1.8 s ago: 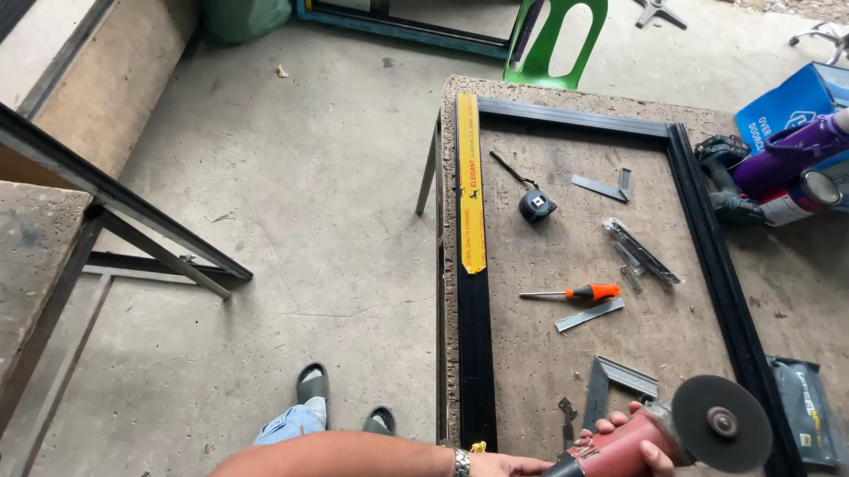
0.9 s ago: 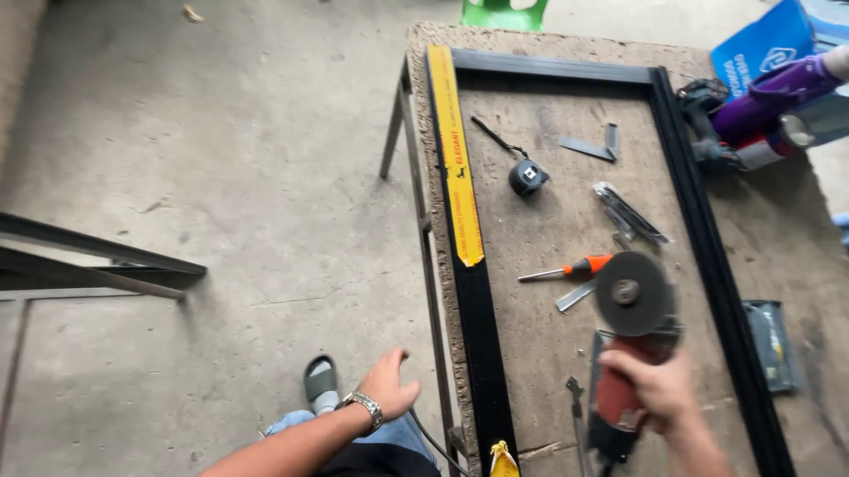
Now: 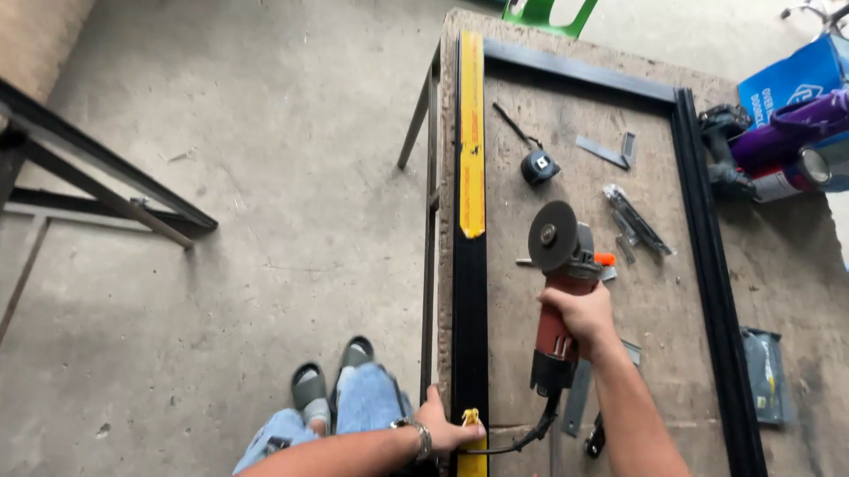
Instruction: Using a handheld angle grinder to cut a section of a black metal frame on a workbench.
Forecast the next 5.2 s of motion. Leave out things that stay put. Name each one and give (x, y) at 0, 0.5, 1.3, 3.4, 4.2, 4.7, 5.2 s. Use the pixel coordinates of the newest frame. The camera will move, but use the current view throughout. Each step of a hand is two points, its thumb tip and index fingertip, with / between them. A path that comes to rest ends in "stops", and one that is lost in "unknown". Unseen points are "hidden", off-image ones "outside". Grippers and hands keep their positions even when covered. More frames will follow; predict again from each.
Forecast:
red angle grinder: (564, 294) (526, 348) (507, 327) (731, 266) (526, 324) (509, 322) (499, 325)
left hand: (485, 436)/(429, 392) (485, 432)/(428, 389) (483, 411)/(442, 386) (423, 468)/(411, 455) (471, 396)/(433, 376) (479, 409)/(437, 384) (476, 406)/(440, 382)
right hand: (539, 302)/(550, 292) (500, 348)/(516, 338) (486, 326)/(506, 314) (696, 274)/(708, 272) (502, 329)/(522, 317) (487, 324)/(507, 311) (478, 327)/(500, 313)

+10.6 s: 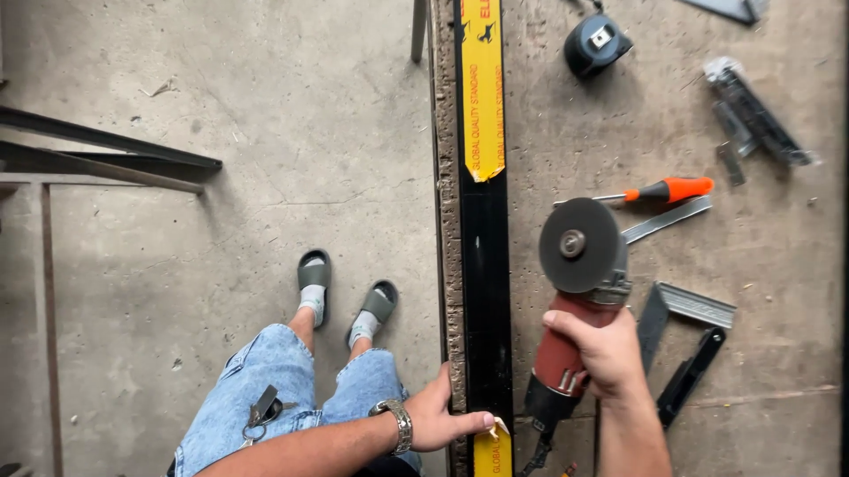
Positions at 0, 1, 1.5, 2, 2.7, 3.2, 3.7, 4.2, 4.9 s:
red angle grinder: (576, 311) (627, 327) (643, 325) (638, 332) (625, 332) (541, 314) (528, 315) stops
left hand: (490, 415)/(465, 371) (424, 301)/(400, 271) (409, 298)/(408, 284) (375, 315)/(376, 291) (498, 394)/(444, 338) (494, 398)/(454, 335) (502, 441)/(453, 387) stops
right hand: (548, 315)/(566, 303) (613, 336)/(608, 296) (640, 334)/(631, 299) (647, 332)/(633, 299) (583, 345)/(588, 329) (508, 320)/(528, 310) (497, 322)/(518, 308) stops

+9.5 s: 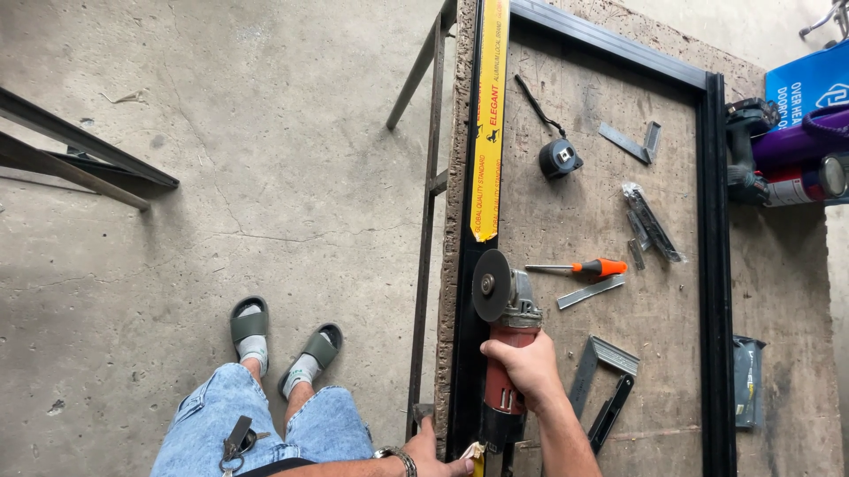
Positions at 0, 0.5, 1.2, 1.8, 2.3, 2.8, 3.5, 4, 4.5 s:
red angle grinder: (507, 338) (504, 338) (506, 334) (507, 329) (508, 324) (507, 327) (509, 324) (513, 329) (555, 366)
left hand: (475, 457)/(426, 415) (473, 457)/(426, 414) (474, 453)/(425, 414) (475, 450)/(427, 415) (472, 452)/(430, 417) (468, 453)/(432, 418) (437, 417)/(429, 422) (435, 414)/(429, 426) (213, 356)/(216, 314)
right hand: (483, 347)/(498, 338) (481, 345)/(497, 337) (482, 341)/(499, 330) (484, 335)/(501, 326) (483, 332)/(500, 322) (484, 332)/(500, 323) (485, 331)/(501, 321) (490, 334)/(505, 323) (528, 366)/(542, 357)

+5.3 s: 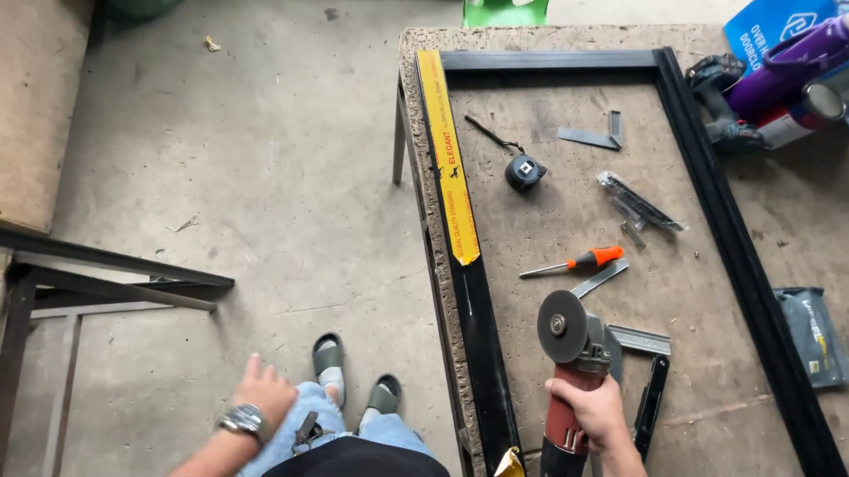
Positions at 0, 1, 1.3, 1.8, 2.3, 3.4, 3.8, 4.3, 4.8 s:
red angle grinder: (576, 378) (519, 346) (512, 348) stops
left hand: (311, 419)/(320, 390) (504, 446)/(466, 420) (501, 465)/(463, 432) (502, 466)/(464, 430) (504, 464)/(465, 430) (505, 466)/(467, 431) (504, 466)/(468, 432) (500, 465)/(476, 429) outside/(474, 443)
right hand: (547, 384)/(561, 375) (496, 352)/(513, 341) (490, 355)/(508, 339) (489, 361)/(508, 343) (488, 361)/(507, 344) (490, 361)/(507, 345) (490, 359)/(505, 343) (489, 357)/(509, 339) (488, 356)/(508, 335)

